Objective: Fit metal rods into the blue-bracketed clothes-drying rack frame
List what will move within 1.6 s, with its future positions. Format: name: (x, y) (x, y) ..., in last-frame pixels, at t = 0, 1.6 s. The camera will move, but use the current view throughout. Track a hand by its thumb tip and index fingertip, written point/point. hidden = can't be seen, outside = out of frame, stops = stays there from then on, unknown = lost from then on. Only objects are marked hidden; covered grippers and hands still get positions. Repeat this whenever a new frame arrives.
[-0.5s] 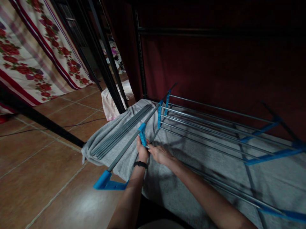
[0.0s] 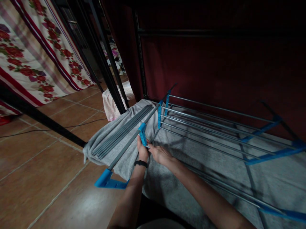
right hand: (149, 151)/(146, 146) (209, 181)/(208, 169)

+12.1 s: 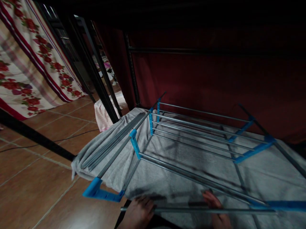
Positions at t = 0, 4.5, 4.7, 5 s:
grey metal rod: (196, 211) (195, 170) (199, 170) (196, 167)
left hand: (149, 210)/(152, 210) (164, 165)/(167, 160) (165, 162)/(168, 158) (166, 159)/(169, 155)
right hand: (209, 203)/(204, 197) (252, 186)/(247, 184) unknown

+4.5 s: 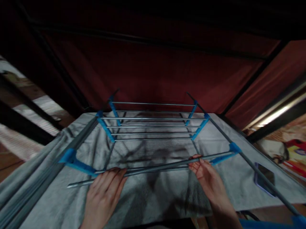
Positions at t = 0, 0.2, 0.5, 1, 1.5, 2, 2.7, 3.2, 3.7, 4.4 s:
grey metal rod: (158, 167) (160, 167) (158, 164) (157, 161) (160, 158) stops
left hand: (124, 179)/(127, 171) (123, 176)/(126, 170) (123, 172)/(127, 165) (124, 165)/(127, 159) (125, 164)/(128, 158) (125, 164)/(128, 158) (124, 164)/(128, 158) (123, 164)/(127, 158) (122, 165)/(124, 155) (68, 170)/(59, 169)

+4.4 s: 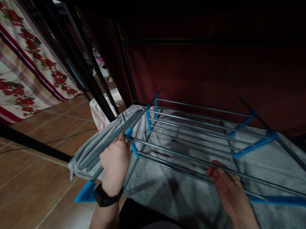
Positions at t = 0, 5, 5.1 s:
left hand: (128, 142)/(123, 138) (140, 147)/(139, 149) (140, 147)/(139, 149)

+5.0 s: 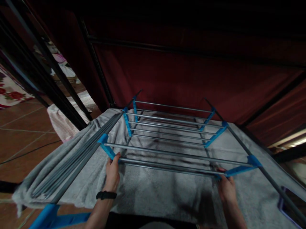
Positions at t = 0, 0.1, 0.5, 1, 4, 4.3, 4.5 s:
left hand: (119, 154)/(118, 156) (119, 154)/(118, 156) (119, 154)/(119, 156) (121, 151)/(120, 152) (123, 164)/(116, 158) (125, 185)/(129, 177) (118, 211)/(125, 207)

